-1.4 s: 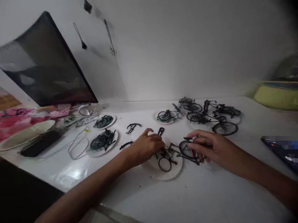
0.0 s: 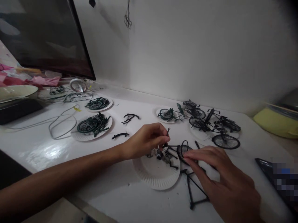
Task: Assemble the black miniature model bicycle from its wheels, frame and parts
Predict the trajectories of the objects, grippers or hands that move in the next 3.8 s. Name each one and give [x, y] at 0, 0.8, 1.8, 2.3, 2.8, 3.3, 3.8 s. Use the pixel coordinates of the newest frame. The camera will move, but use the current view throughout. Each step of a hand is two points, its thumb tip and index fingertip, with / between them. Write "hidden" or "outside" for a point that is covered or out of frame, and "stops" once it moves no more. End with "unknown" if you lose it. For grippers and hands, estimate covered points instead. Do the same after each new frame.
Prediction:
black ring-shaped chain guard with thin stays: [177, 147] [177, 163] [159, 130] [156, 125] [151, 125] [153, 127] [170, 140]
small black screwdriver: [197, 146] [197, 146] [197, 146] [188, 158] hidden hidden hidden
left hand: [171, 138]/[167, 138] [180, 149]/[176, 152] [157, 126]/[156, 128] [153, 120]/[150, 121] [149, 118]/[147, 121] [147, 120]/[146, 125] [159, 145]/[156, 149]
right hand: [189, 158]/[188, 156] [185, 166]/[182, 164] [163, 180]/[160, 183] [169, 155]/[164, 154] [160, 137]/[159, 139] [161, 138]/[159, 139] [180, 144]/[187, 142]

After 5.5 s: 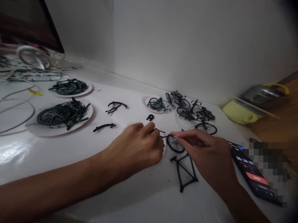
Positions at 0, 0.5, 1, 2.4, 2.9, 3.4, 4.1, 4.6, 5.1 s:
black ring-shaped chain guard with thin stays: [163, 134] [165, 136] [164, 134] [161, 133] [160, 130] [160, 129] [163, 132] [164, 133] [168, 134]
small black screwdriver: [178, 136] [178, 137] [180, 136] [179, 128] [177, 128] [176, 130] [176, 134] [176, 136] [179, 138]
left hand: [149, 138]/[148, 147] [157, 141]/[153, 147] [149, 137]/[151, 142] [146, 134]/[146, 139] [144, 131]/[145, 135] [146, 131]/[146, 135] [150, 133]/[149, 138] [153, 132]/[151, 140] [163, 139]/[156, 142]
right hand: [177, 137]/[176, 137] [174, 137]/[173, 136] [174, 136]/[176, 132] [171, 126]/[168, 125] [170, 126]/[166, 126] [170, 126]/[170, 129] [171, 133]/[178, 129] [170, 135]/[177, 130] [174, 136]/[178, 133]

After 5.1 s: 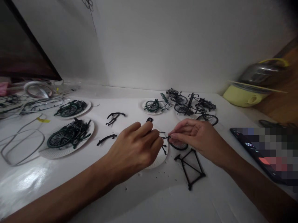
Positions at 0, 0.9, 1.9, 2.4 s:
black ring-shaped chain guard with thin stays: [163, 135] [159, 132] [170, 151] [171, 156]
small black screwdriver: [176, 137] [194, 132] [202, 144] [228, 179]
left hand: [159, 141]/[154, 145] [154, 134]/[153, 136] [168, 151]/[167, 151] [169, 157]/[168, 157]
right hand: [171, 135]/[175, 132] [186, 121]/[189, 120] [196, 143]/[190, 144] [217, 177]/[211, 177]

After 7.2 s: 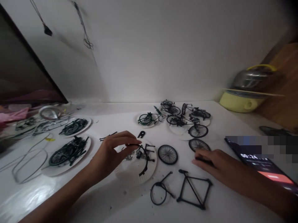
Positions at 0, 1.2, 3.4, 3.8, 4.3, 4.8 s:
small black screwdriver: [204, 161] [201, 164] [196, 174] [199, 174] stops
curved black rear fender: [146, 157] [147, 173] [141, 185] [165, 177] [168, 177] hidden
left hand: [139, 146]/[143, 145] [147, 160]/[143, 159] [149, 190]/[147, 191] [182, 187]/[182, 189] [182, 182]/[186, 183] [183, 182]/[186, 187]
right hand: [193, 161]/[199, 167] [189, 167]/[195, 171] [195, 203]/[180, 167] [199, 210]/[184, 170] [207, 215]/[185, 170] [206, 214]/[184, 169]

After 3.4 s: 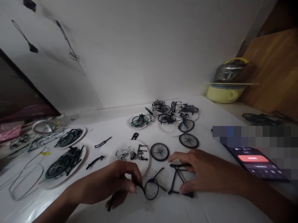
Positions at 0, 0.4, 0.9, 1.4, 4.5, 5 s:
curved black rear fender: [139, 185] [163, 174] [166, 172] hidden [166, 169] [166, 169]
left hand: [139, 185]/[137, 187] [169, 178]/[170, 180] [172, 174]/[175, 175] [172, 174]/[175, 178] unknown
right hand: [182, 191]/[169, 161] [186, 197]/[173, 163] [192, 199]/[175, 163] [192, 199]/[174, 163] unknown

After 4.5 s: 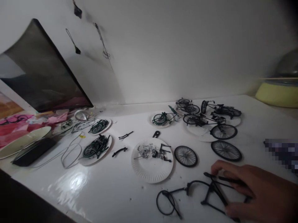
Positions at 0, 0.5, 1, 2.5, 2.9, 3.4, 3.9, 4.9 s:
small black screwdriver: hidden hidden [228, 176] [230, 177] [229, 177] [230, 178] [237, 169] [244, 178]
black miniature bicycle frame: hidden hidden [216, 191] [219, 193] [219, 192] [219, 194] [227, 196] [223, 195]

